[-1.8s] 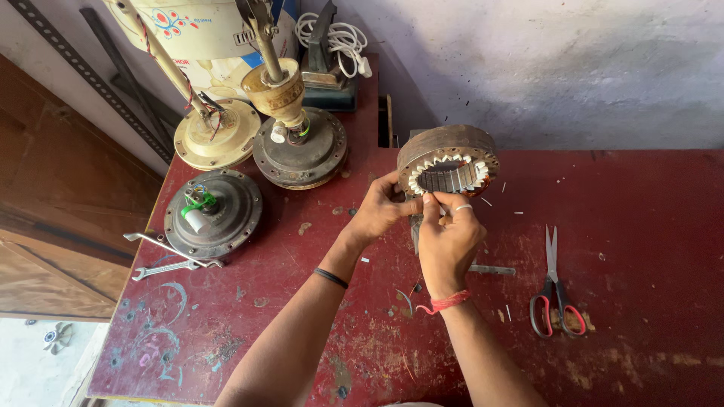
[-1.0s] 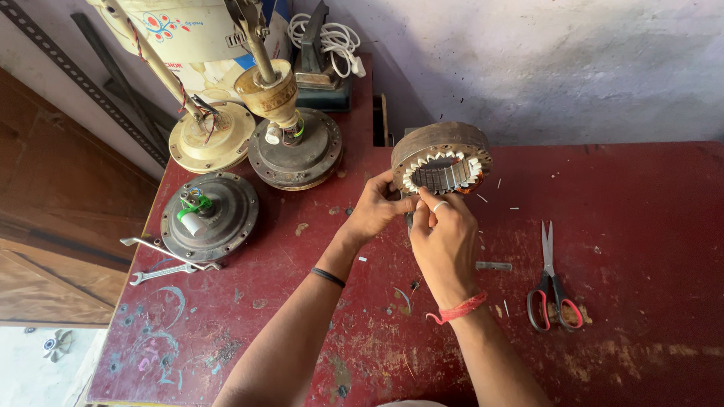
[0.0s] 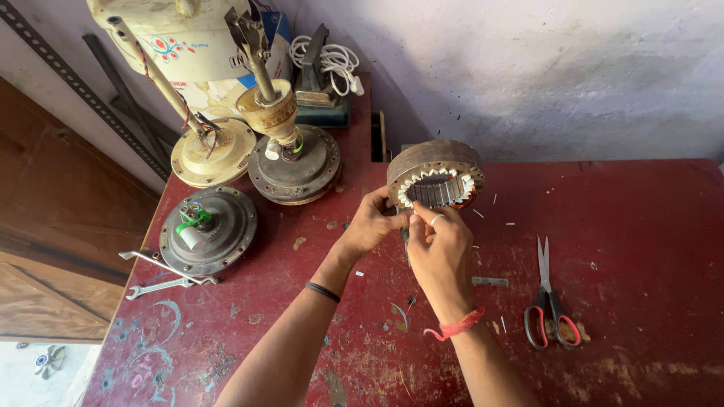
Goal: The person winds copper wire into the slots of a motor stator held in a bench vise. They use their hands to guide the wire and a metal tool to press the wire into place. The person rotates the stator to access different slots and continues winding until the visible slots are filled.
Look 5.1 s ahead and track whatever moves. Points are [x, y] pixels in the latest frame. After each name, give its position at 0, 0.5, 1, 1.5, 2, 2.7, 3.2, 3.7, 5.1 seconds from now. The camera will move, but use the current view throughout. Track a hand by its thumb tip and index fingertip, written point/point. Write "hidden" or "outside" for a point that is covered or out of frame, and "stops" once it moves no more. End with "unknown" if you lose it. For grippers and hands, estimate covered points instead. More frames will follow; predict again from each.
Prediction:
left hand: [415, 216]/[415, 195] [415, 218]/[417, 196] [401, 213]/[412, 195] [397, 208]/[412, 192] [387, 208]/[409, 197] [385, 205]/[404, 167] [420, 214]/[417, 174] stops
right hand: [413, 217]/[413, 200] [416, 217]/[420, 209] [414, 221]/[418, 213] [419, 224]/[422, 213] [421, 219]/[425, 205] [415, 222]/[420, 207] [425, 215]/[426, 204] [427, 210]/[432, 206] [424, 226]/[434, 215]

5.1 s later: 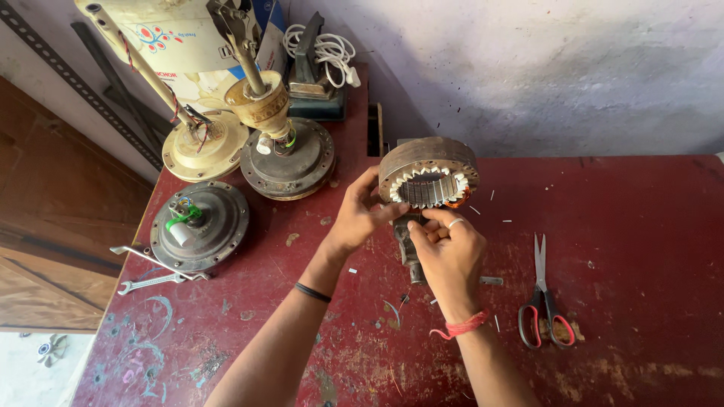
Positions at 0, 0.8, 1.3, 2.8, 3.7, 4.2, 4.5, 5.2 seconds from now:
right hand: [413, 225]/[424, 214] [418, 218]/[425, 213] [513, 254]/[525, 246] [410, 209]/[412, 197] [416, 207]/[412, 195] [415, 204]/[411, 190] [428, 223]/[426, 207] [515, 232]/[521, 219]

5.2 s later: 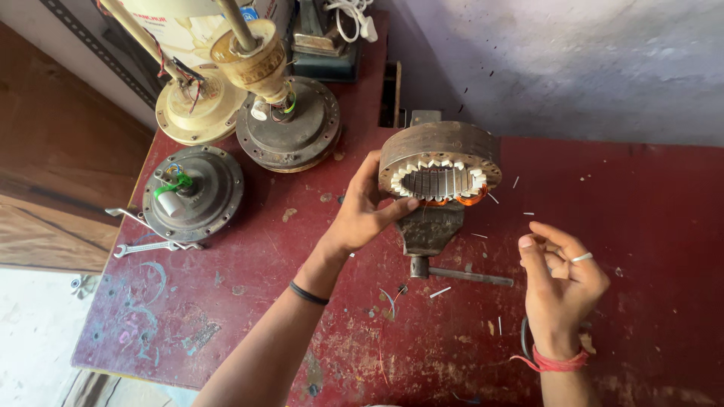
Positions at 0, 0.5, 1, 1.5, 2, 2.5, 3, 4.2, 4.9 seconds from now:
left hand: [417, 203]/[407, 157] [414, 201]/[410, 156] [396, 198]/[399, 159] [385, 198]/[370, 127] [385, 296]/[371, 262] [383, 273]/[392, 257] [371, 232]/[356, 203] [396, 221]/[403, 207] [399, 226]/[404, 213]
right hand: [527, 240]/[536, 226] [509, 247]/[511, 237] [489, 282]/[492, 269] [475, 267]/[484, 248] [478, 286]/[470, 286] [442, 273]/[437, 273] [473, 246]/[470, 248] [443, 251]/[443, 255] [401, 239]/[441, 194]

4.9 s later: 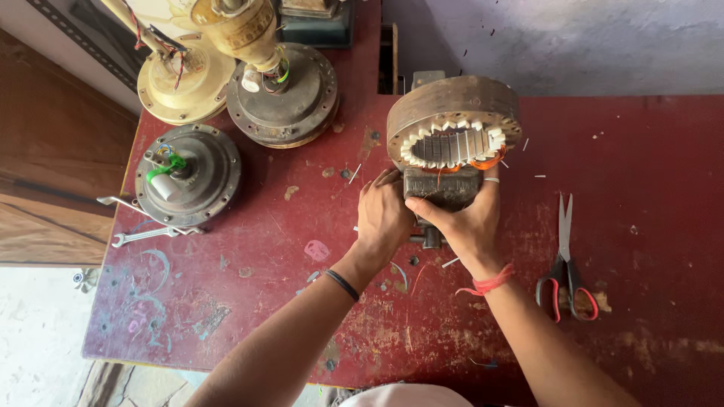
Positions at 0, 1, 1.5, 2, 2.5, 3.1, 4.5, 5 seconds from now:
motor stator ring with copper windings: [454, 124] [451, 126] [441, 120] [439, 137] stops
metal bench vise with sliding handle: [441, 189] [439, 187] [432, 183] [437, 187] [435, 193] [431, 191] [430, 191] [426, 183]
left hand: [408, 195]/[412, 181] [407, 196]/[405, 184] [380, 187]/[360, 155] [376, 227]/[378, 241] [383, 184]/[353, 160] [385, 255]/[395, 233] [383, 253]/[389, 224] [448, 239]/[447, 216]
right hand: [414, 205]/[452, 156] [419, 188]/[437, 161] [408, 185]/[430, 160] [460, 240]/[463, 232] [448, 235]/[449, 225] [477, 234]/[474, 226] [478, 232]/[478, 209] [440, 236]/[423, 238]

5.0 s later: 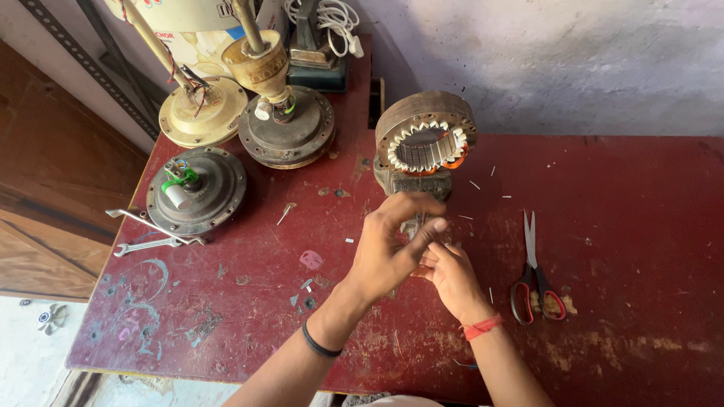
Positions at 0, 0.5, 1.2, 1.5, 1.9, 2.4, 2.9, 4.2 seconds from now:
left hand: [438, 223]/[437, 204] [361, 230]/[362, 225] [368, 246]/[369, 244] [397, 241]/[388, 236] [414, 225]/[394, 206] [389, 228]/[374, 204] [347, 121]/[372, 93] [375, 122]/[415, 110]
right hand: [430, 240]/[415, 244] [429, 238]/[421, 244] [436, 247]/[427, 242] [450, 239]/[446, 241] [498, 232]/[494, 232] [506, 226]/[515, 220] [483, 152]/[491, 106] [482, 122]/[482, 108]

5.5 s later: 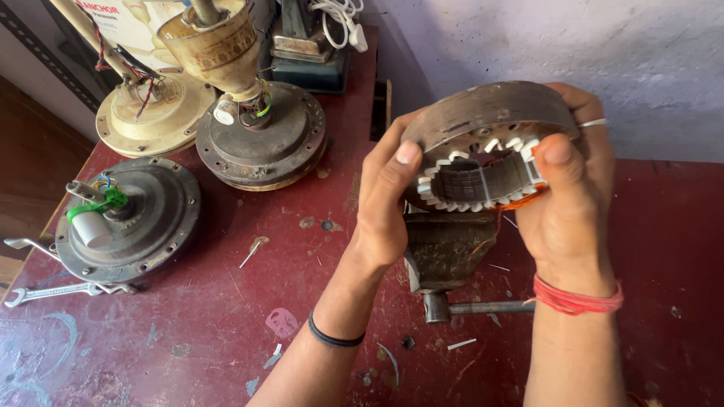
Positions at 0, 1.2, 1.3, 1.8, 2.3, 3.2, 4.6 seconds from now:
left hand: [407, 146]/[444, 114] [422, 151]/[438, 142] [424, 146]/[442, 139] [418, 142]/[438, 143] [406, 144]/[439, 131] [411, 146]/[436, 152] [404, 139]/[427, 151]
right hand: [554, 151]/[535, 106] [531, 151]/[519, 103] [557, 147]/[525, 97] [534, 258]/[544, 256] [560, 178]/[521, 161] [574, 166]/[533, 160] [484, 258]/[487, 252]

